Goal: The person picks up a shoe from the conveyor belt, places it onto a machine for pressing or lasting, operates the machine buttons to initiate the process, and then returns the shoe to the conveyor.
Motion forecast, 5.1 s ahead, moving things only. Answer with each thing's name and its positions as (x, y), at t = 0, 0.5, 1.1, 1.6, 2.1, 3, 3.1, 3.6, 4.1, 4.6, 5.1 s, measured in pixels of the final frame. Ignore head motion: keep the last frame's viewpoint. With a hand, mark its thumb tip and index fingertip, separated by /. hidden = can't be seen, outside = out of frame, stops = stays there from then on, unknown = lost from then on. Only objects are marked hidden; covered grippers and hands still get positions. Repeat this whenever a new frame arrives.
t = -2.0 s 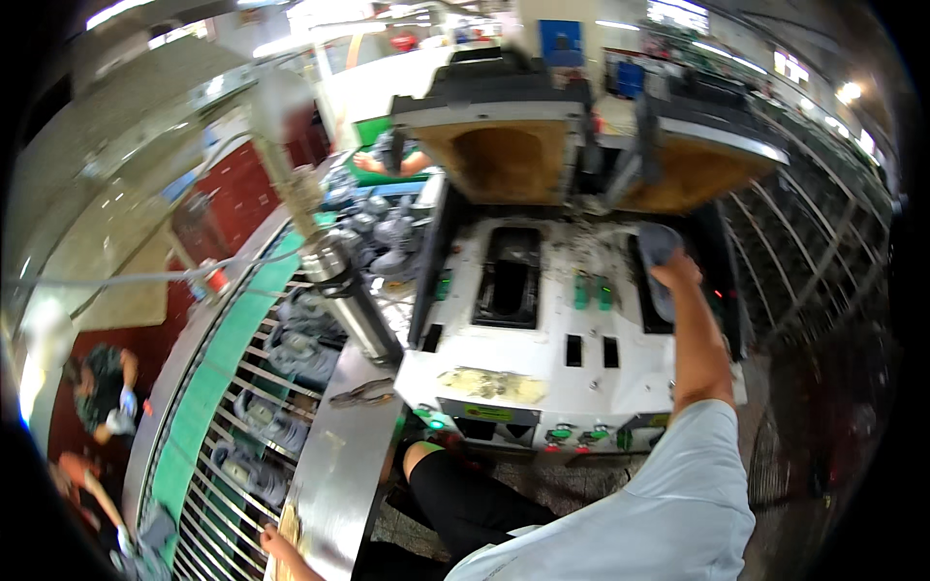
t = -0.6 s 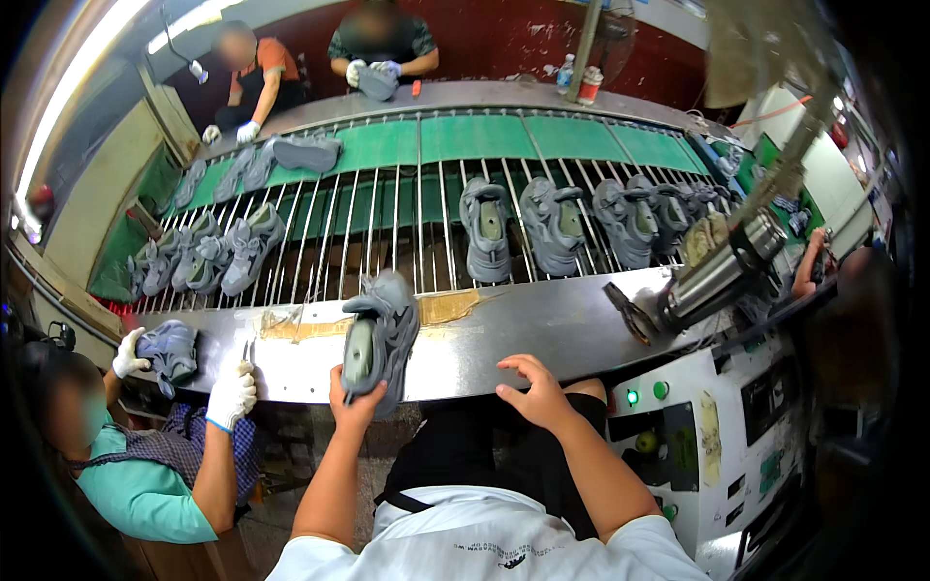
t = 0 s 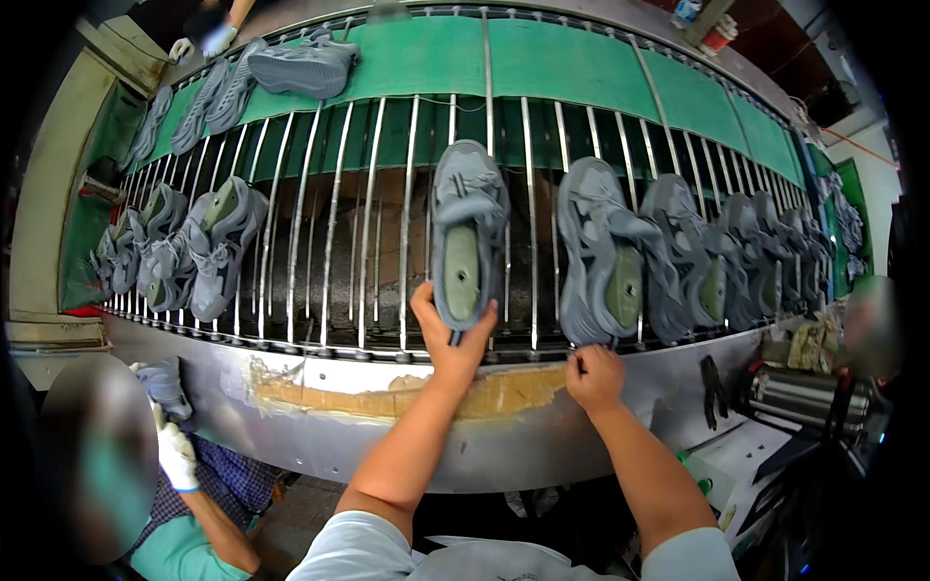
gray sneaker: (302, 68) (302, 68) (292, 125) (417, 476) outside outside outside outside hidden hidden hidden
gray sneaker: hidden hidden hidden hidden hidden (415, 178) (415, 178) (415, 178) (415, 178) (394, 149) (356, 248)
left hand: (492, 310)/(440, 287) (321, 110)/(305, 120) (243, 141)/(266, 138) (272, 482)/(296, 453) outside (579, 517)/(563, 521) (581, 520)/(565, 524) outside/(608, 580) (627, 512)/(628, 505) (388, 151)/(348, 125) (314, 236)/(322, 220)
right hand: (574, 358)/(579, 362) (571, 375)/(575, 376) (564, 368)/(570, 373) (495, 515)/(494, 470) outside outside outside outside outside (587, 564)/(586, 565) (584, 550)/(585, 551)

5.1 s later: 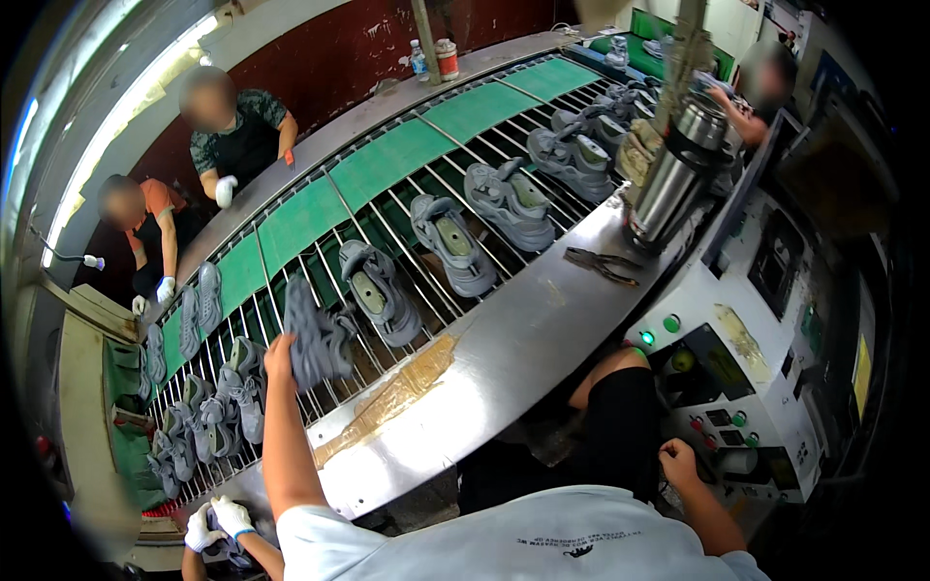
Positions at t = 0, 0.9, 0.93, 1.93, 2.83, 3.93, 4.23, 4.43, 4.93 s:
gray sneaker: (315, 336) (782, 396) (786, 394) (794, 259) hidden hidden hidden hidden hidden
left hand: (290, 339)/(293, 335) (622, 415)/(626, 421) (607, 412)/(609, 419) (497, 402)/(493, 399) (459, 488)/(460, 490) (229, 499)/(253, 473) (214, 474)/(225, 456) (223, 496)/(225, 483) (422, 463)/(423, 468)
right hand: (662, 455)/(663, 454) (793, 421)/(792, 386) (797, 417)/(797, 385) (790, 261)/(807, 263) (643, 512)/(643, 511) (636, 520)/(635, 518) (635, 522)/(634, 520) (634, 522)/(632, 520) (631, 530)/(631, 528)

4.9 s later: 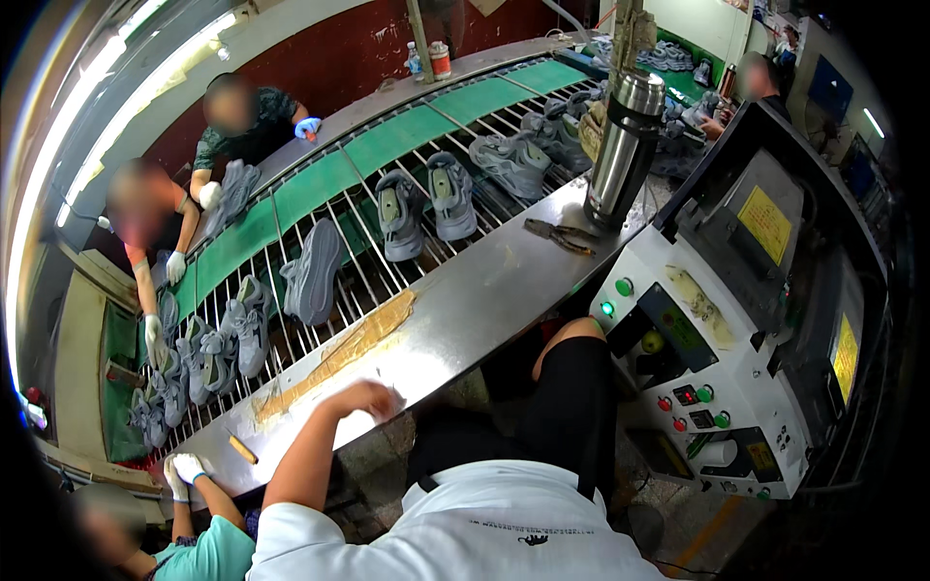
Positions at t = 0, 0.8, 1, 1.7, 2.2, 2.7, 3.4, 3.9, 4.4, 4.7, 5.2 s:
gray sneaker: hidden hidden hidden (833, 348) (831, 337) (840, 401) (363, 276) (348, 250) (366, 256) stops
gray sneaker: (312, 272) (318, 274) (332, 294) (429, 360) (481, 319) (500, 311) (488, 321) (498, 327) (650, 393) (816, 393) (830, 337)
left hand: (389, 398)/(390, 405) (326, 291)/(317, 259) (342, 307)/(325, 263) (429, 321)/(419, 286) (475, 267)/(457, 245) (521, 324)/(504, 299) (335, 322)/(338, 306) (370, 268)/(339, 267) (470, 333)/(469, 333) (463, 328)/(459, 326) (454, 327)/(449, 325)
right hand: (602, 512)/(602, 511) (617, 479)/(617, 479) (613, 472)/(615, 472) (721, 458)/(722, 458) (829, 333)/(848, 340) (820, 408)/(834, 418) (541, 324)/(555, 285) (513, 318)/(520, 295) (678, 409)/(687, 362) (816, 415)/(842, 390) (833, 320)/(849, 318)

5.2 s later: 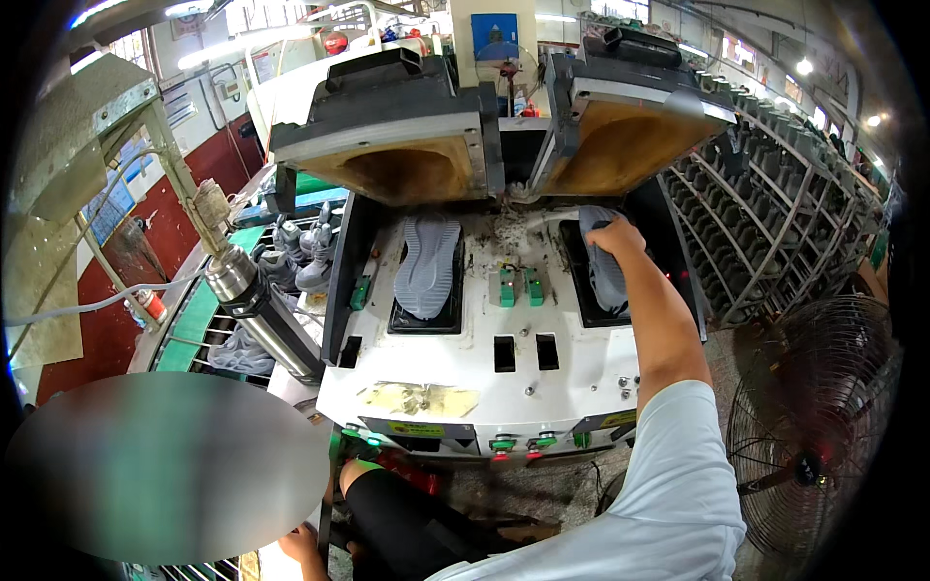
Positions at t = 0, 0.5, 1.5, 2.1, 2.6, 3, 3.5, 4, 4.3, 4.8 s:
gray sneaker: (427, 267) (427, 267) (428, 263) (469, 250) (296, 498) outside (207, 538) stops
left hand: (291, 524)/(288, 524) (449, 476)/(447, 472) (288, 570)/(294, 574) (295, 570)/(300, 572) outside/(274, 550) outside (222, 544)/(201, 555) (223, 542)/(197, 551) (231, 573)/(231, 575) outside
right hand: (594, 244)/(616, 218) (659, 341)/(665, 341) (415, 263)/(426, 230) (466, 286)/(511, 254) (340, 532)/(318, 503) (301, 539)/(289, 526) (398, 503)/(395, 490) (400, 508)/(389, 504) (396, 527)/(396, 520) (286, 495)/(287, 492)

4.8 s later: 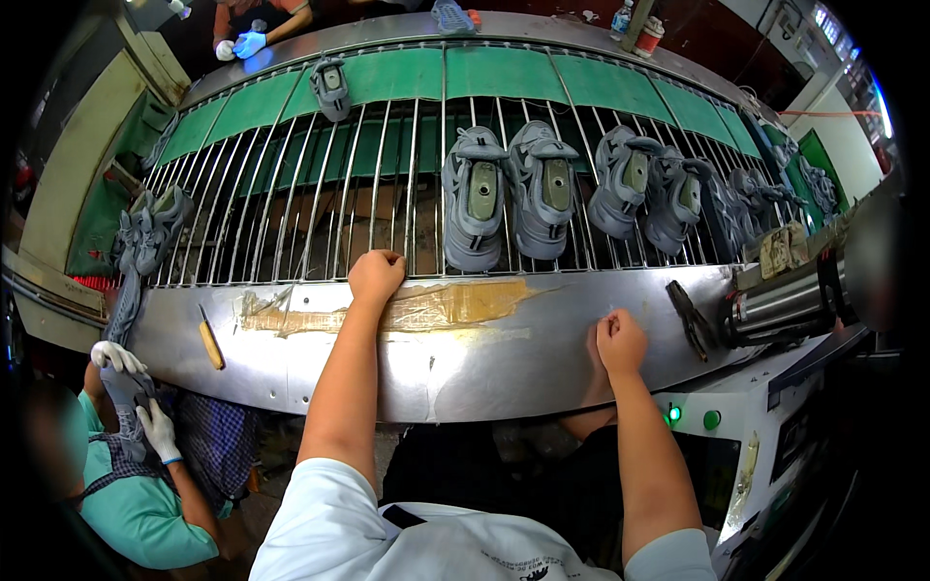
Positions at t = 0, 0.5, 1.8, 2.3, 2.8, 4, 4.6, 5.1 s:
left hand: (402, 260)/(397, 261) (399, 266)/(394, 267) (443, 265)/(439, 260) (448, 266)/(445, 262) (444, 264)/(440, 262) (438, 235)/(427, 236) (424, 278)/(421, 270) (463, 351)/(449, 366)
right hand: (606, 321)/(611, 323) (603, 322)/(608, 322) (595, 321)/(602, 324) (591, 320)/(597, 323) (588, 320)/(595, 323) (581, 321)/(587, 322) (761, 554)/(777, 563) unknown

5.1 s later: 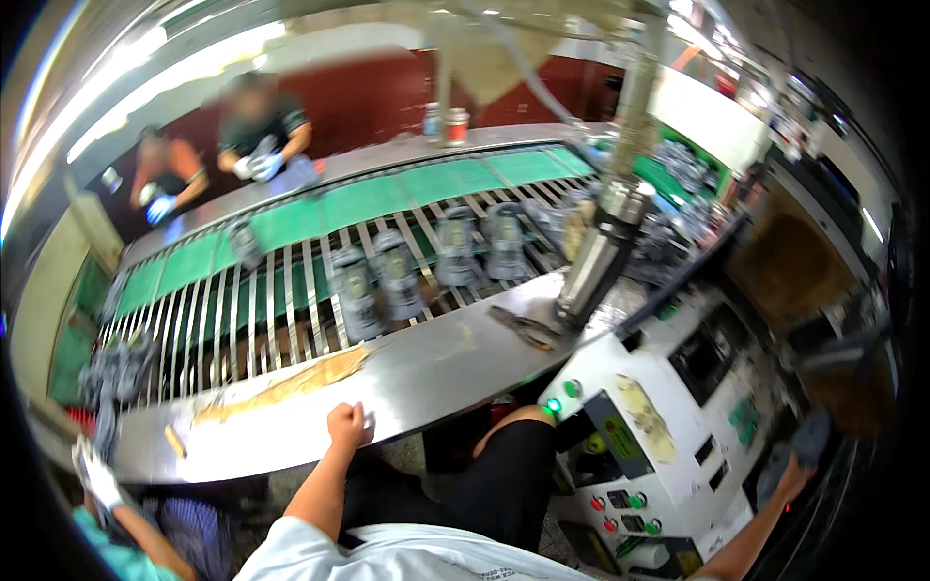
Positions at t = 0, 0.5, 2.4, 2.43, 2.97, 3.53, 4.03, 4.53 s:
gray sneaker: (796, 455) (757, 498) (320, 315) stops
left hand: (360, 405)/(354, 420) (382, 420)/(391, 427) (287, 362)/(275, 358) (288, 364)/(276, 361) (290, 364)/(285, 369) (286, 346)/(286, 350) stops
right hand: (800, 453)/(816, 459) (755, 521)/(758, 508) (420, 346)/(423, 345) (420, 346)/(423, 345) (416, 347)/(420, 346) (413, 348)/(417, 347) stops

